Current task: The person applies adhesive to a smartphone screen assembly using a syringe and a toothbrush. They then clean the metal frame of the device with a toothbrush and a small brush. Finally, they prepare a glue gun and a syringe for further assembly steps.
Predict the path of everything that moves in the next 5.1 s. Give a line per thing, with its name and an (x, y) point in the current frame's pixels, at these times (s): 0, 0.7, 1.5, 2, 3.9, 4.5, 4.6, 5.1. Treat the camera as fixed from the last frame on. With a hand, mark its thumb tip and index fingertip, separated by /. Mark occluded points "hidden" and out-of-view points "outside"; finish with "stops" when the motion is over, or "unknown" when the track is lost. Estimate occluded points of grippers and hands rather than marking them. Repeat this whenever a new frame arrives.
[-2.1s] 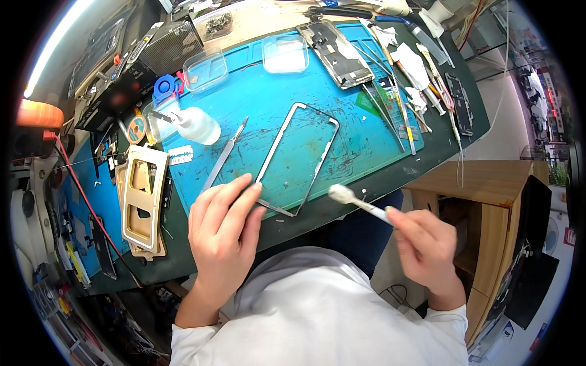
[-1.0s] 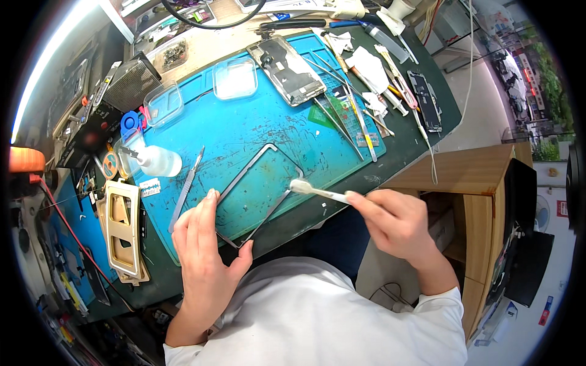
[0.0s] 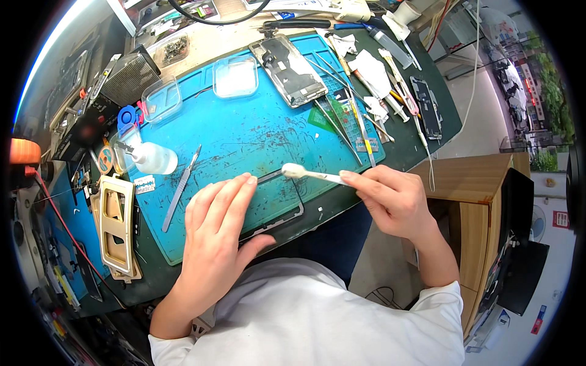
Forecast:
thin black phone bezel frame: (256, 207) hidden hidden (264, 203) (266, 191) (263, 195) (266, 198) (274, 206)
white toothbrush: (331, 178) (338, 169) (342, 215) (374, 202) (397, 121) (380, 130) stops
gold-handled craft knife: (395, 93) (395, 93) (395, 93) (395, 93) (395, 93) (390, 93) (390, 94) (416, 110)
crumpled white wipe: (371, 70) (371, 70) (371, 70) (371, 70) (371, 70) (371, 70) (371, 70) (384, 50)
right hand: (365, 191)/(344, 175) (374, 187)/(354, 168) (378, 225)/(356, 212) (404, 218)/(388, 199) (396, 138)/(400, 127) (394, 100)/(401, 100) (397, 98)/(404, 98) (413, 92)/(406, 81)

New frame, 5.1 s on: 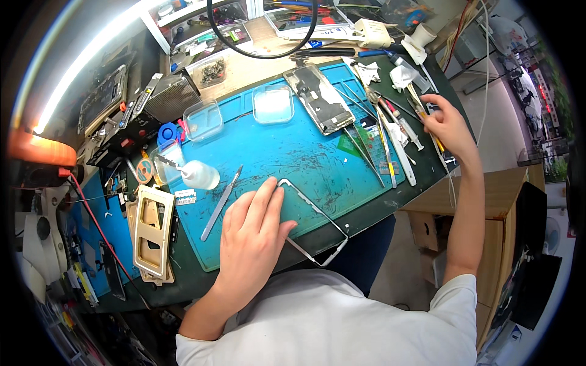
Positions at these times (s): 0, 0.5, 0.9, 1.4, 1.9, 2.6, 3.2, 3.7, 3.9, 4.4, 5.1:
thin black phone bezel frame: (305, 222) (303, 224) (302, 225) (303, 225) (304, 225) (305, 225) (304, 225) (304, 226) (305, 226) (303, 224) (279, 243)
gold-handled craft knife: (432, 133) (344, 227) (325, 222) (321, 224) (320, 222) (327, 212) (326, 210) (325, 209) (325, 208) (326, 212) (334, 235)
crumpled white wipe: (403, 76) (387, 73) stops
left hand: (285, 228)/(281, 192) (295, 232)/(281, 194) (296, 234)/(280, 201) stops
right hand: (429, 115)/(423, 104) (327, 229)/(323, 206) (315, 226)/(310, 208) (319, 227)/(306, 210) (316, 224)/(304, 206) (316, 222)/(311, 202) (314, 219)/(307, 198) (312, 217)/(304, 195) (311, 217)/(303, 195) (312, 220)/(310, 200) (321, 243)/(317, 220)

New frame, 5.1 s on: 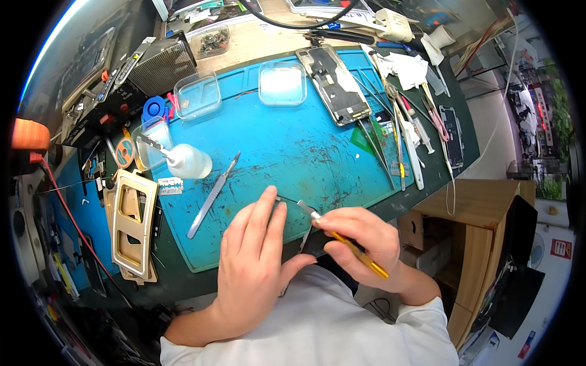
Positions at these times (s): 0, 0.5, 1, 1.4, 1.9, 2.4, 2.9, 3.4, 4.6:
thin black phone bezel frame: (277, 242) (280, 243) (280, 242) (279, 242) (276, 243) (271, 241) (281, 250) (282, 215) (278, 221)
white toothbrush: (412, 156) (412, 156) (412, 156) (412, 156) (412, 156) (412, 156) (412, 156) (412, 156) (382, 206)
gold-handled craft knife: (344, 241) (357, 243) (356, 242) (349, 239) (333, 232) (327, 221) (379, 221) (408, 172) (435, 143)
left hand: (302, 260)/(281, 210) (287, 257)/(303, 222) (286, 256)/(304, 223) (287, 257)/(304, 223) (286, 256)/(303, 225) (284, 261)/(294, 228) (288, 268)/(304, 230) (276, 242)/(294, 193) (272, 247)/(289, 193)
right hand: (326, 246)/(324, 221) (339, 239)/(338, 227) (338, 240)/(337, 226) (330, 236)/(328, 221) (314, 228)/(310, 212) (307, 221)/(299, 205) (358, 215)/(353, 200) (414, 162)/(411, 147) (398, 223)/(390, 210)

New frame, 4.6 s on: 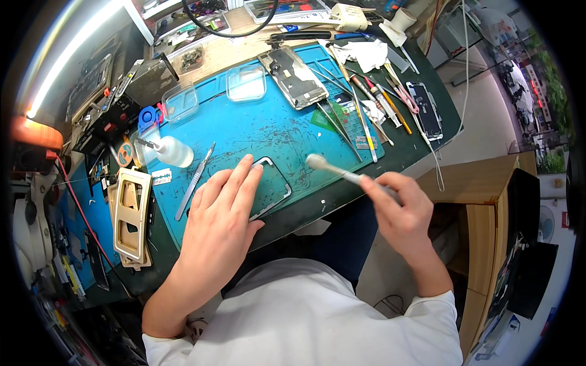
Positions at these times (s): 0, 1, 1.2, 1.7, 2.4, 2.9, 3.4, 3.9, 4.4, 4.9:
thin black phone bezel frame: (247, 193) (246, 195) (246, 195) (246, 195) (246, 195) (246, 209) (229, 250) (240, 259) (242, 268) (246, 274)
white toothbrush: (352, 178) (306, 188) (299, 178) (296, 176) (344, 184) (326, 177) (320, 197) (277, 214) (306, 194) (290, 223)
left hand: (252, 227)/(259, 172) (251, 228)/(264, 167) (254, 230)/(263, 167) (259, 232)/(268, 173) (265, 245)/(270, 180) (236, 264)/(186, 169) (159, 224)/(221, 180) (211, 222)/(248, 190) (227, 236)/(259, 201) (234, 243)/(267, 208)
right hand: (376, 197)/(361, 181) (323, 199)/(321, 191) (310, 195)/(310, 191) (310, 200)/(313, 199) (336, 199)/(334, 186) (307, 215)/(299, 218) (345, 223)/(334, 202) (323, 230)/(302, 209) (347, 221)/(331, 197) (346, 236)/(323, 219)

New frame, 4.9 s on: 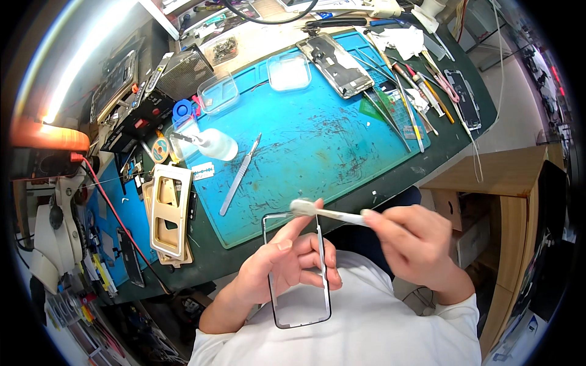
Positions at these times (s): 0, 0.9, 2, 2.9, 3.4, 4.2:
thin black phone bezel frame: (297, 270) (294, 279) (277, 250) (276, 249) (257, 238) (282, 251)
white toothbrush: (342, 216) (352, 217) (318, 251) (306, 277) (327, 257) (347, 209)
left hand: (286, 239)/(315, 201) (294, 256)/(318, 209) (227, 198)/(285, 175) (225, 196)/(286, 170) (195, 198)/(243, 160) (213, 222)/(221, 168)
right hand: (394, 228)/(374, 211) (396, 232)/(378, 216) (372, 256)/(344, 247) (352, 271)/(322, 269) (364, 253)/(342, 248) (338, 252)/(329, 250)

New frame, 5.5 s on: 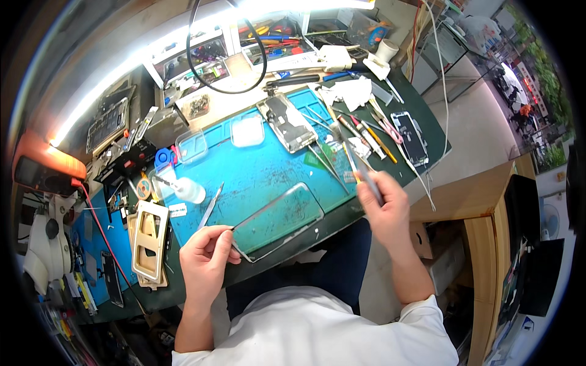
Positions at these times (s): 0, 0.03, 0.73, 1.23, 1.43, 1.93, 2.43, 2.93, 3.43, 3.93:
thin black phone bezel frame: (277, 222) (276, 218) (270, 207) stops
white toothbrush: (358, 165) (364, 156) (379, 135) stops
long metal tweezers: (330, 167) (330, 167) (329, 162) (362, 135) (367, 135) (369, 137) (369, 137) (369, 137) hidden hidden
translucent plastic squeeze bottle: (189, 190) (189, 190) (189, 190) (189, 190) (189, 190) (189, 190) (189, 190) (189, 190) (189, 190) (153, 216)
cream glue gun with long plunger: (335, 58) (335, 58) (335, 58) (335, 58) (335, 58) (335, 58) (335, 58) (335, 58) (324, 61) (338, 38)
left hand: (228, 234)/(233, 231) (225, 231)/(231, 227) (256, 255)/(253, 245) (251, 259)/(247, 252) (249, 262)/(242, 262) (225, 243)/(216, 229) (256, 253)/(217, 227) (260, 255)/(216, 227) (224, 257)/(182, 232) (176, 217)/(146, 203)
right hand: (359, 186)/(360, 179) (366, 177)/(367, 166) (342, 184)/(341, 167) (381, 162)/(380, 149) (375, 154)/(377, 143) (370, 175)/(365, 163) (371, 190)/(366, 180) (393, 159)/(388, 142) (349, 75)/(324, 41) (358, 46)/(341, 21)

